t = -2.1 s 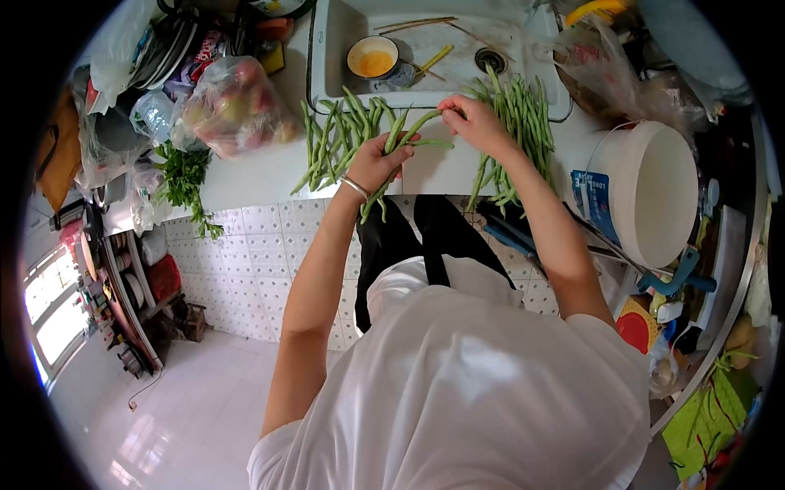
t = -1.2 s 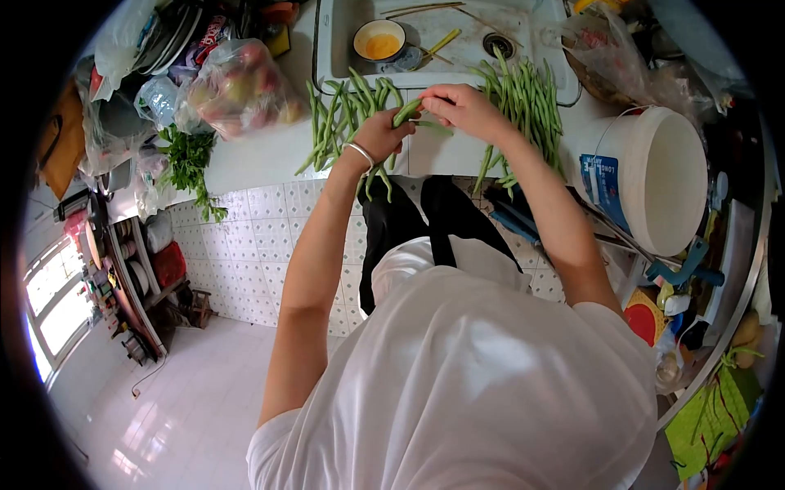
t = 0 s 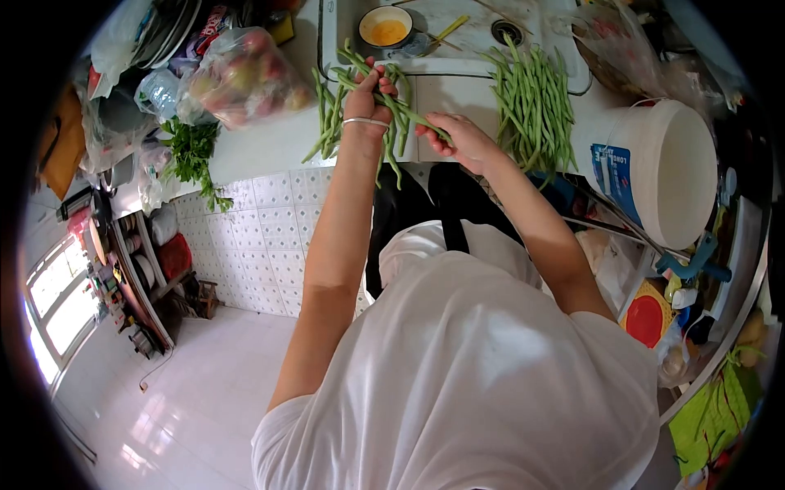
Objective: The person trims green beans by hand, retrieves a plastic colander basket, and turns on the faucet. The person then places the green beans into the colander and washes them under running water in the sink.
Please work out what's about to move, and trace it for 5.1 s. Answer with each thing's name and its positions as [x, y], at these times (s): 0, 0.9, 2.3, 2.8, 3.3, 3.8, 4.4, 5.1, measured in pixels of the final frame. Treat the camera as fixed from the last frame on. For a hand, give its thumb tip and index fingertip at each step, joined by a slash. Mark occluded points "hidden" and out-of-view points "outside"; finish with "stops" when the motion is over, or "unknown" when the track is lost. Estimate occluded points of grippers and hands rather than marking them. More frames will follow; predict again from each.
bunch of green beans: hidden hidden hidden [511, 142] [475, 121] [467, 92] [446, 88] [440, 63]
left hand: [374, 69]/[371, 61] [445, 101]/[438, 71] [505, 128]/[512, 117] [521, 120]/[522, 127] [476, 122]/[488, 96] [459, 130]/[476, 98] [446, 81]/[468, 80] [459, 97]/[454, 77]
right hand: [429, 117]/[423, 134] [565, 203]/[567, 197] [525, 147]/[544, 128] [522, 133]/[533, 125] [530, 131]/[522, 128] [476, 112]/[478, 103] [466, 106]/[460, 98] [443, 82]/[457, 73]

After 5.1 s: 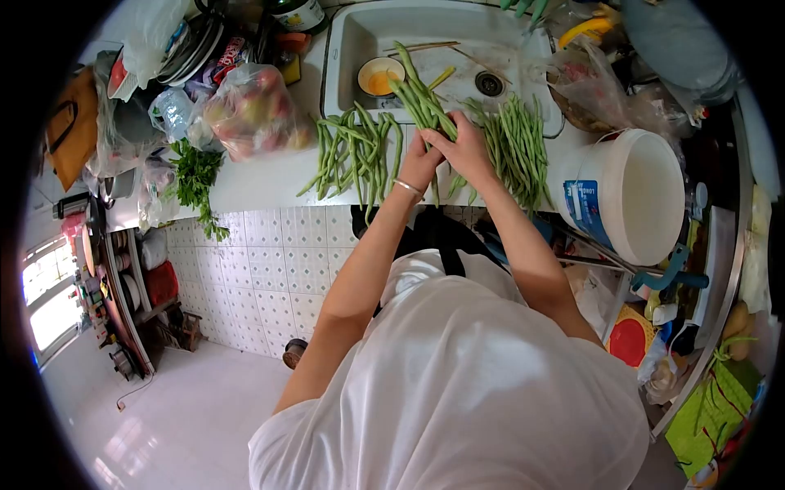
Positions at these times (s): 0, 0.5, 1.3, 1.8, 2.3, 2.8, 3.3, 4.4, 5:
bunch of green beans: [428, 113] [433, 138] [449, 149] [430, 156] [426, 149] [418, 149] stops
left hand: [443, 143]/[440, 126] [435, 146]/[441, 143] [440, 127]/[457, 129] [444, 169]/[447, 147] [433, 169]/[431, 145] [433, 170]/[427, 156] [417, 142]/[429, 141] [419, 168]/[419, 135] [413, 173]/[409, 143]
right hand: [430, 130]/[443, 121] [450, 104]/[451, 105] [450, 120]/[456, 119] [477, 103]/[475, 99] [454, 137]/[450, 133] [468, 98]/[461, 99] [446, 108]/[443, 102] [462, 108]/[453, 108] [478, 98]/[474, 96]

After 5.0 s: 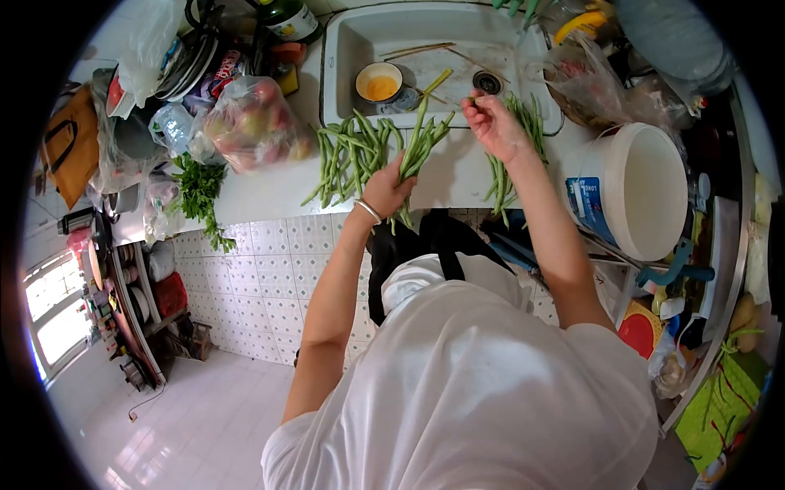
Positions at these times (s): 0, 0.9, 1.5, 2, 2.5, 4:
bunch of green beans: [413, 157] [415, 181] [415, 177] [402, 164] [379, 126] [354, 146]
left hand: [414, 179]/[408, 150] [417, 200]/[424, 174] [411, 199]/[416, 178] [416, 179]/[417, 160] [390, 116]/[395, 110] [352, 149]/[320, 135]
right hand: [474, 101]/[470, 100] [451, 154]/[445, 158] [450, 128]/[442, 129] [470, 89]/[463, 88] [449, 151]/[440, 156] [555, 245]/[561, 231]

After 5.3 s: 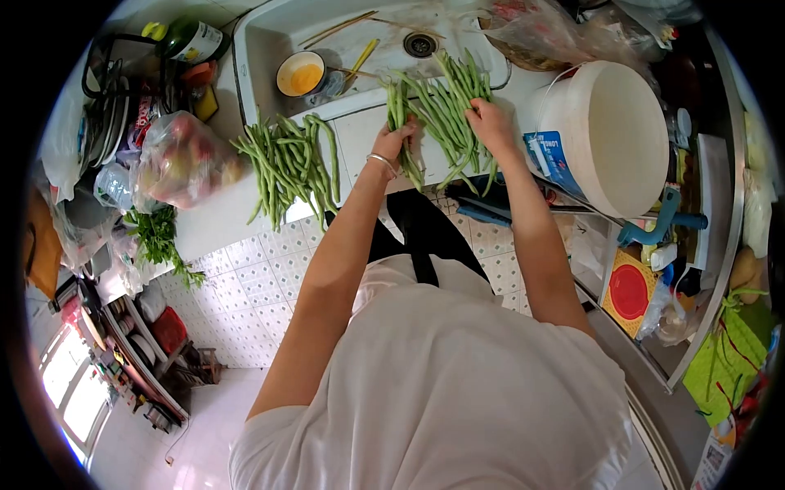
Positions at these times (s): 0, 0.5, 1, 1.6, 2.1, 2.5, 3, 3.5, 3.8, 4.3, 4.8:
bunch of green beans: [399, 122] [375, 135] [366, 149] [340, 137] [343, 144] [334, 147] [335, 152] [333, 155] [344, 147] [337, 154] [320, 162]
left hand: [415, 125]/[412, 119] [385, 142]/[391, 132] [370, 152]/[382, 143] [355, 134]/[366, 118] [361, 153]/[351, 144] [354, 157]/[347, 153] [355, 165]/[351, 151] [358, 159]/[363, 148] [364, 152]/[354, 150] [350, 166]/[340, 153] [334, 159]/[329, 140]
right hand: [467, 109]/[471, 101] [405, 125]/[417, 121] [383, 158]/[390, 159] [390, 165]/[394, 160] [391, 100]/[392, 96] [393, 99]/[393, 99] [376, 125]/[371, 124] [406, 111]/[402, 107] [378, 115]/[376, 118] [385, 135]/[378, 140] [384, 126]/[385, 118]

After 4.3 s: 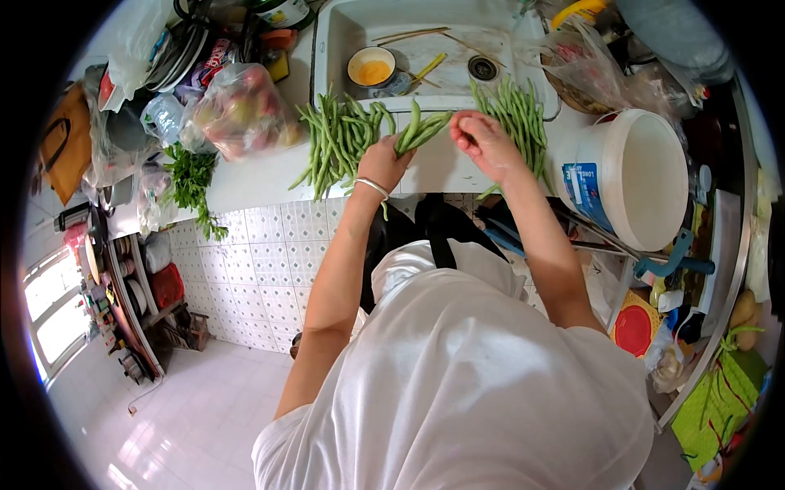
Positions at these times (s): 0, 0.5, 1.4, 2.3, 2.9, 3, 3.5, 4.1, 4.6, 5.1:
bunch of green beans: [404, 138] [391, 138] [379, 139] [373, 137] [378, 142] [376, 118] [342, 117] [351, 120] stops
left hand: [414, 152]/[407, 138] [402, 141]/[402, 123] [385, 138]/[392, 118] [388, 136]/[393, 117] [387, 143]/[393, 122] [384, 133]/[382, 120] [329, 91]/[339, 77] [332, 100]/[334, 97] [337, 110]/[338, 109] [354, 105]/[342, 100]
right hand: [456, 129]/[449, 132] [458, 121]/[459, 115] [457, 123]/[452, 120] [445, 124]/[440, 124] [451, 121]/[448, 123] [473, 113]/[471, 111] [429, 154]/[419, 155] [435, 132]/[429, 132] [433, 125]/[423, 121] [414, 126]/[416, 123]

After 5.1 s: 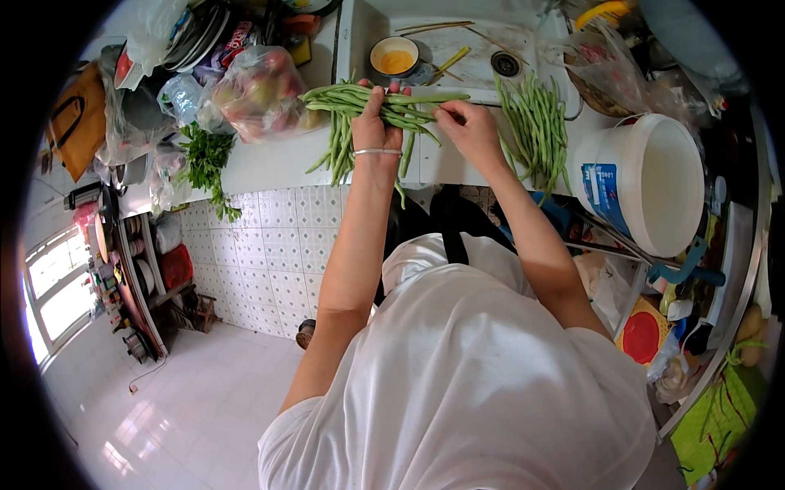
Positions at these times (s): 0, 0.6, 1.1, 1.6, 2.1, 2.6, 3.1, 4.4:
left hand: [380, 90]/[367, 84] [382, 99]/[369, 95] [388, 89]/[369, 83] [369, 101]/[360, 98] [376, 102]/[363, 98] [385, 97]/[371, 88] [390, 108]/[384, 103] [445, 127]/[439, 95]
right hand: [439, 115]/[440, 111] [460, 118]/[448, 115] [428, 128]/[428, 124] [453, 121]/[446, 122] [446, 120]/[441, 118] [432, 139]/[432, 134] [505, 188]/[502, 186] [555, 211]/[557, 204]

